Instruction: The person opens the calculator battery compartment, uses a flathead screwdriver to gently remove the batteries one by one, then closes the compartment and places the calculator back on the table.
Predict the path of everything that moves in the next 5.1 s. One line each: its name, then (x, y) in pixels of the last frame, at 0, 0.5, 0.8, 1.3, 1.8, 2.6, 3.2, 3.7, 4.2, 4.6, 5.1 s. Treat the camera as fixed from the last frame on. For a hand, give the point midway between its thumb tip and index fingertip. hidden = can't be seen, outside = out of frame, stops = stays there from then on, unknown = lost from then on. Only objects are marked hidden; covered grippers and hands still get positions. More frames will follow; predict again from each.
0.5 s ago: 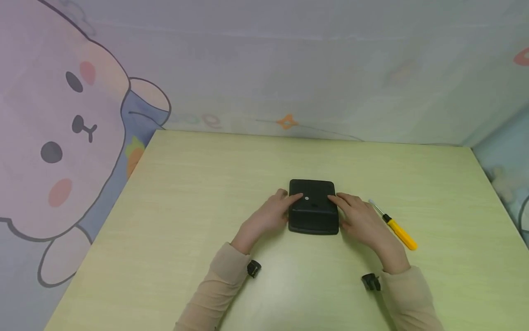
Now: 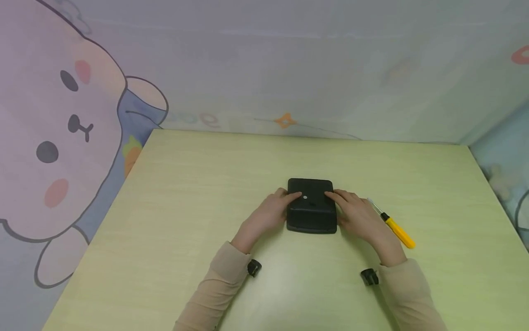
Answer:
black desktop calculator: (312, 206) (312, 205) (313, 204) (313, 203) (314, 202) (315, 197) (314, 197) (313, 200) (312, 200) (312, 198) (311, 194)
left hand: (290, 201) (291, 198) (289, 198) (288, 197) (288, 194) (287, 190) (288, 190) (288, 188) (287, 185) (286, 182) (282, 187)
right hand: (326, 203) (327, 202) (328, 201) (330, 200) (330, 197) (331, 194) (330, 192) (330, 191) (333, 189) (331, 189) (329, 186)

